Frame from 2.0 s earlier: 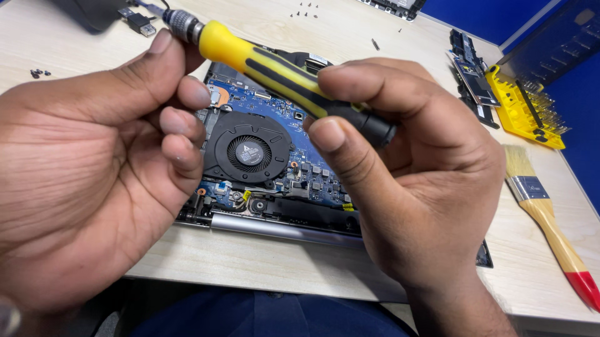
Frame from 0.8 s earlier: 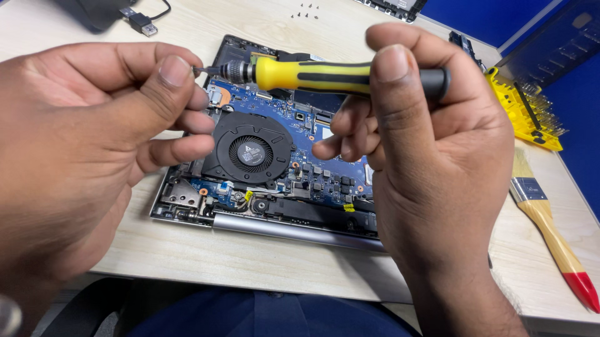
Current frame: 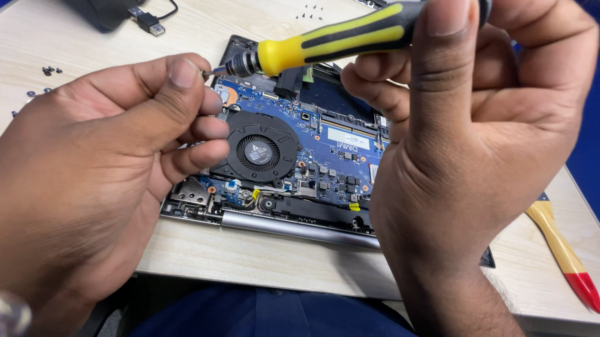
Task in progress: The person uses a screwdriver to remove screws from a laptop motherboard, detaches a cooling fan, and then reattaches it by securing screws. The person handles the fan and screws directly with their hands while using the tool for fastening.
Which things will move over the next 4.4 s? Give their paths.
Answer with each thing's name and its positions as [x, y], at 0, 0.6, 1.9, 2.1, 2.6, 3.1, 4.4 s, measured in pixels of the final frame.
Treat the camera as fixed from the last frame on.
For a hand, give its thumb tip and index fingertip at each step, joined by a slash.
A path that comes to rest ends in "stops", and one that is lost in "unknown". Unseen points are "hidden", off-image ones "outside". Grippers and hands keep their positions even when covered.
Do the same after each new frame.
yellow and black screwdriver: [342, 39] [318, 32] [354, 47] [360, 47] [422, 47] [461, 72] [460, 88]
small dark screw: [205, 74] [184, 63] [261, 109] [262, 109] [316, 99] [386, 58] hidden
left hand: [181, 69]/[211, 80] [163, 63]/[193, 87] [11, 96]/[32, 100] [15, 107]/[33, 111] [32, 112]/[42, 115] [308, 92]/[305, 81] [322, 27]/[307, 36]
right hand: [475, 31]/[455, 7] [447, 44]/[459, 17] [433, 23]/outside [434, 36]/outside [489, 39]/outside [514, 83]/[556, 76] [509, 104]/[539, 104]

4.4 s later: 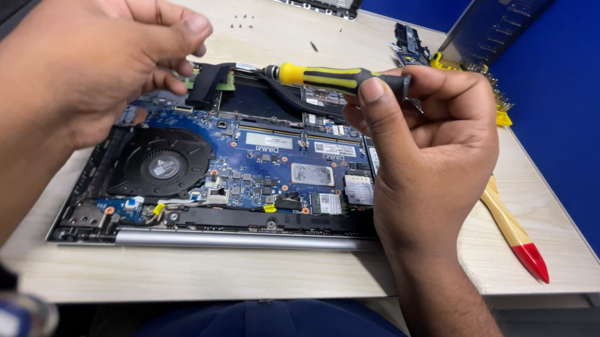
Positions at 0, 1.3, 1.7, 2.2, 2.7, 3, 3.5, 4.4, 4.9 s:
yellow and black screwdriver: [328, 79] [336, 95] [303, 64] [272, 51] [266, 66] [266, 72] [262, 82] [270, 77] [173, 47]
small dark screw: hidden hidden [104, 45] [108, 92] [117, 100] [121, 103] [139, 114] [144, 117] [85, 110]
left hand: [203, 35]/[198, 45] [217, 17]/[207, 20] [82, 29]/[115, 61] [74, 83]/[119, 112] [82, 95]/[125, 119] [89, 98]/[129, 119] [120, 116]/[150, 135] [111, 121]/[159, 128] [15, 95]/[34, 84]
right hand: [376, 87]/[409, 82] [384, 91]/[412, 75] [391, 61]/[406, 44] [381, 79]/[397, 60] [373, 88]/[395, 72] [368, 97]/[389, 80] [357, 82]/[389, 62] [319, 57]/[391, 21] [209, 2]/outside

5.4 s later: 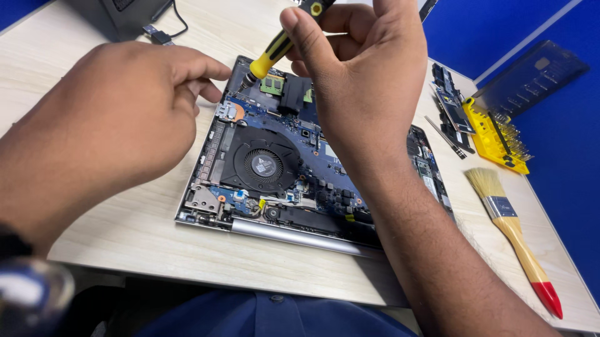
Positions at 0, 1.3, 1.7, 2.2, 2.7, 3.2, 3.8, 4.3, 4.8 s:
yellow and black screwdriver: [279, 45] [269, 45] [266, 46] [260, 46] [252, 39] [248, 38] stops
left hand: [187, 87]/[219, 79] [193, 99]/[230, 97] [192, 105]/[225, 101] [187, 103]/[223, 100] [185, 103]/[215, 98] [246, 66]/[247, 58] [243, 62]/[251, 51] stops
right hand: [295, 11]/outside [279, 6]/[291, 4] [275, 6]/[290, 9] [264, 11]/[285, 6] [269, 5]/[281, 1] outside/[262, 5] [252, 1]/outside [255, 4]/[266, 0] [255, 5]/[265, 2]

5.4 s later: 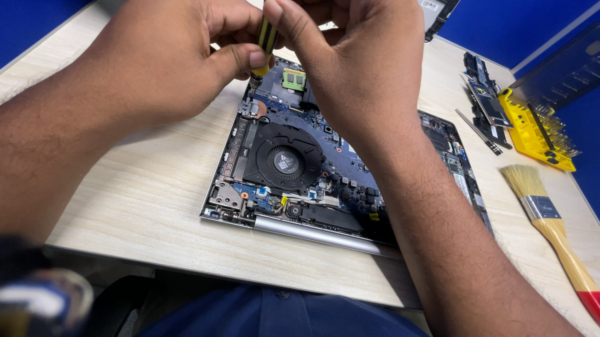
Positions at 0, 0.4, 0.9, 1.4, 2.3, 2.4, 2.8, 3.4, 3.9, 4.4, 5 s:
yellow and black screwdriver: [268, 34] [265, 33] [266, 31] [269, 28] [277, 27] [278, 24] [274, 23] [280, 24] [277, 30] [291, 28] [298, 20]
left hand: [260, 58]/[273, 47] [262, 58]/[271, 50] [263, 54]/[274, 46] [262, 52]/[280, 45] [282, 45]/[291, 37] [288, 56]/[292, 34] [280, 52]/[285, 31] [278, 54]/[283, 46] [273, 59]/[297, 57] [241, 59]/[249, 54] [250, 84]/[244, 81]
right hand: [275, 4]/outside [272, 1]/outside outside outside outside outside outside outside outside outside outside

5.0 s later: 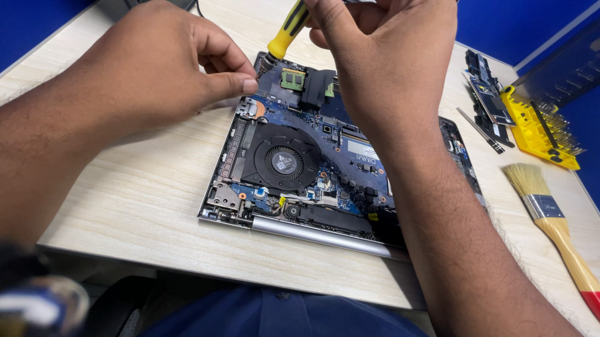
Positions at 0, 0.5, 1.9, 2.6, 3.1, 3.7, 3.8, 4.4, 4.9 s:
yellow and black screwdriver: [294, 21] [416, 24] [465, 55] [460, 57] [467, 44] hidden hidden hidden [396, 37]
left hand: [249, 85]/[243, 83] [291, 64]/[282, 62] [319, 37]/[319, 39] [316, 50]/[315, 46] unknown
right hand: outside outside [494, 33]/[502, 29] [487, 35]/[496, 33] [512, 22]/[511, 27] [504, 26]/[508, 41] [500, 28]/[508, 42] [496, 23]/[522, 51] [501, 33]/[528, 49]

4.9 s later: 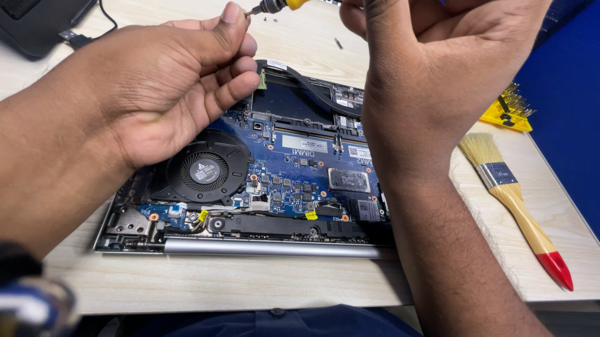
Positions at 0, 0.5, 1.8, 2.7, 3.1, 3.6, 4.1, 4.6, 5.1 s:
yellow and black screwdriver: [294, 3] [293, 4] [185, 28] [178, 31] [177, 33] [159, 31] [143, 31] [137, 32] [138, 32]
small dark screw: [247, 14] [241, 14] [150, 87] [151, 92] [154, 92] [149, 94] [150, 101] [144, 101] [142, 100]
left hand: [239, 8]/[249, 41] [210, 5]/[215, 26] [155, 124]/[143, 117] [163, 116]/[143, 118] [163, 117]/[138, 118] [164, 116]/[137, 118] [159, 120]/[141, 122] [157, 119]/[138, 122] [157, 120]/[132, 125]
right hand: outside/[432, 1] outside [207, 7]/outside [197, 4]/[209, 0] [194, 7]/[206, 0] [163, 13]/outside outside outside outside

